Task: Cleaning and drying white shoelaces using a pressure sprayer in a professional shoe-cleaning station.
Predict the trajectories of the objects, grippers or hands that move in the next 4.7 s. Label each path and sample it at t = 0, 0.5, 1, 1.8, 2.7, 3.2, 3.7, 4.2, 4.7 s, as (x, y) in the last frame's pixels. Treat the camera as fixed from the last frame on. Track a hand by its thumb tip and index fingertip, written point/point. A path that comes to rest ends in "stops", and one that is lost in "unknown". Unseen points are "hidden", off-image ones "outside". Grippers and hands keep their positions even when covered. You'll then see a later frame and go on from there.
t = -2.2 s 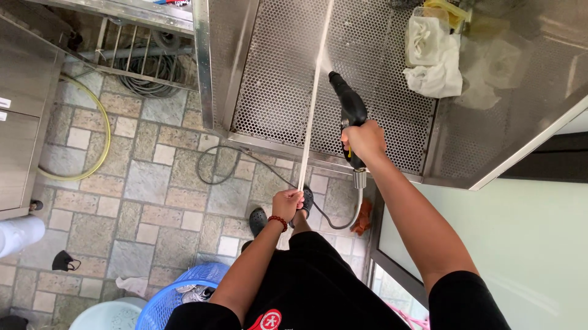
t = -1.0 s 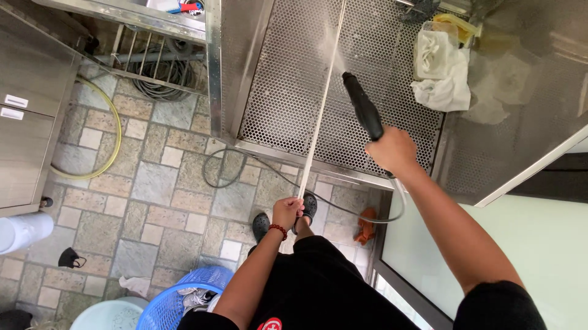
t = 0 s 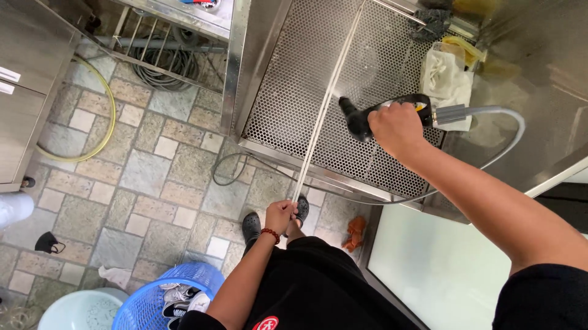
black pressure spray gun: (366, 121) (358, 103) (351, 77) (356, 54) (355, 50) (343, 102) (341, 131) (351, 121) (327, 179)
white shoelace: (327, 101) (326, 96) (321, 90) (308, 110) (304, 118) (308, 118) (307, 117) (309, 120) (313, 116)
left hand: (296, 203)/(297, 209) (290, 199)/(291, 207) (290, 193)/(292, 198) (271, 206)/(272, 215) (264, 213)/(266, 220) (268, 212)/(270, 218) (268, 206)/(268, 214) stops
right hand: (379, 124)/(383, 125) (372, 104)/(377, 105) (366, 81)/(369, 80) (369, 57)/(373, 59) (369, 50)/(372, 52) (357, 101)/(361, 103) (356, 133)/(361, 132) (365, 126)/(369, 124) (345, 179)/(348, 177)

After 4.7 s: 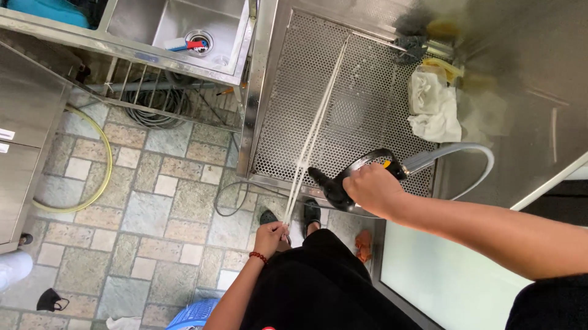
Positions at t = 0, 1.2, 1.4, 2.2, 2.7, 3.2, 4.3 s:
black pressure spray gun: (342, 191) (427, 222) (440, 218) (420, 180) (420, 182) (412, 182) (390, 140)
white shoelace: (313, 133) (347, 106) (373, 67) (368, 39) (349, 52) (332, 56) (304, 68)
left hand: (286, 225)/(288, 232) (351, 158)/(353, 157) (376, 63)/(382, 56) (365, 68)/(374, 57) (358, 79)/(355, 78) (332, 70)/(329, 74) (323, 107)/(322, 101)
right hand: (359, 188)/(362, 186) (429, 247)/(434, 236) (439, 240)/(446, 228) (426, 199)/(429, 189) (425, 199)/(429, 189) (416, 201)/(420, 192) (394, 162)/(391, 160)

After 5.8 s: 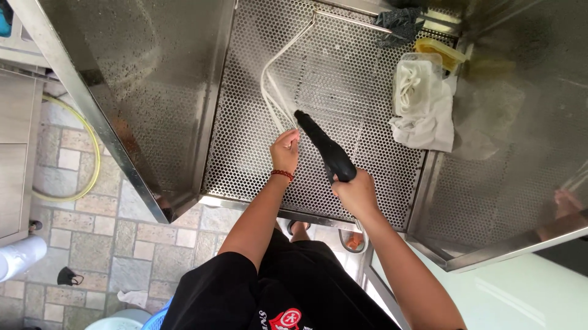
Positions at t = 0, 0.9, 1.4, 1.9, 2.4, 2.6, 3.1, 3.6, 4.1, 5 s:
black pressure spray gun: (335, 158) (369, 214) (327, 206) (329, 206) (306, 195) (295, 187) (295, 187) (408, 90) (381, 107) (301, 200)
white shoelace: (268, 96) (288, 98) (275, 116) (277, 118) (280, 121) (280, 119) (286, 112) (289, 93) (290, 92) (286, 109)
left hand: (296, 138)/(298, 131) (271, 134)/(271, 131) (265, 156)/(264, 155) (264, 160)/(263, 156) (264, 161)/(263, 159) (266, 162)/(268, 159) (270, 165)/(270, 162) (253, 131)/(254, 132) (254, 148)/(251, 146) (256, 166)/(260, 171)
right hand: (336, 186)/(335, 180) (363, 243)/(363, 231) (329, 235)/(327, 229) (331, 235)/(329, 231) (311, 222)/(308, 219) (301, 216)/(300, 215) (297, 216)/(296, 209) (386, 119)/(398, 118) (373, 124)/(372, 123) (308, 223)/(310, 219)

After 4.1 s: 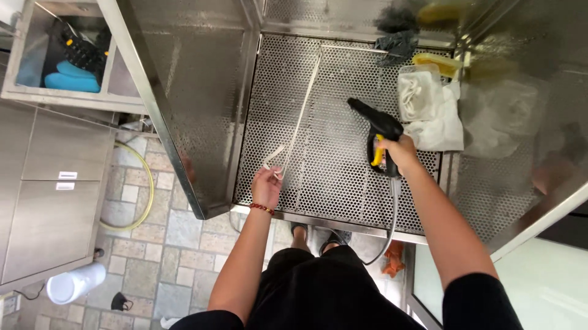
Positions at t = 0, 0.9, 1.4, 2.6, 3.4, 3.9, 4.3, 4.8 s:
black pressure spray gun: (384, 126) (315, 215) (331, 206) (346, 215) (332, 224) (316, 210) (305, 205) (285, 204)
white shoelace: (300, 119) (298, 135) (295, 138) (293, 134) (287, 135) (291, 132) stops
left hand: (270, 170)/(268, 168) (273, 188)/(276, 192) (270, 187)/(275, 186) (265, 190)/(265, 189) (269, 185)/(271, 186) (272, 186)/(274, 190) (273, 187)/(275, 190) (274, 193)/(277, 194)
right hand: (378, 143)/(377, 142) (323, 236)/(325, 232) (334, 225)/(339, 223) (352, 238)/(355, 232) (344, 241)/(344, 230) (334, 221)/(334, 214) (322, 212)/(323, 208) (303, 211)/(308, 210)

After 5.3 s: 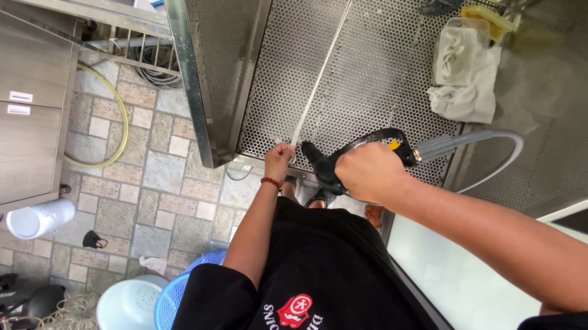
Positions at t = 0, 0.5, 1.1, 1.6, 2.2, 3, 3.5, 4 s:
black pressure spray gun: (331, 171) (334, 166) (356, 118) (379, 69) (439, 47) (400, 65) (362, 87) (362, 87)
white shoelace: (318, 81) (321, 75) (322, 72) (325, 73) (311, 28) outside (58, 66) (15, 155)
left hand: (293, 147)/(295, 150) (294, 147)/(296, 149) (296, 148)/(297, 154) (295, 155)/(299, 154) (280, 100)/(278, 101) outside unknown
right hand: (357, 178)/(358, 174) (359, 173)/(362, 169) (373, 133)/(376, 127) (389, 89)/(396, 83) (429, 72)/(443, 73) (401, 107)/(429, 78) (332, 94)/(386, 39) (247, 64)/(251, 70)

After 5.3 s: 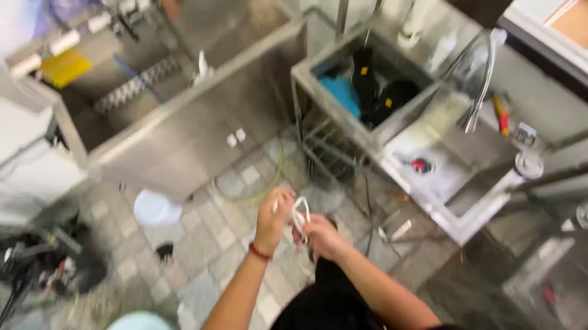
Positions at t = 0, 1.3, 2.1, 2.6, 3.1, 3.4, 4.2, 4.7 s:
white shoelace: (300, 215) (256, 116) hidden hidden hidden hidden hidden hidden
left hand: (288, 194)/(290, 201) (280, 139)/(279, 131) (270, 142)/(267, 139) (256, 94)/(252, 100) unknown
right hand: (302, 223)/(293, 225) (381, 211)/(376, 211) (366, 209)/(363, 210) (378, 211)/(375, 211) (410, 265)/(406, 262) (444, 325)/(439, 317) outside outside

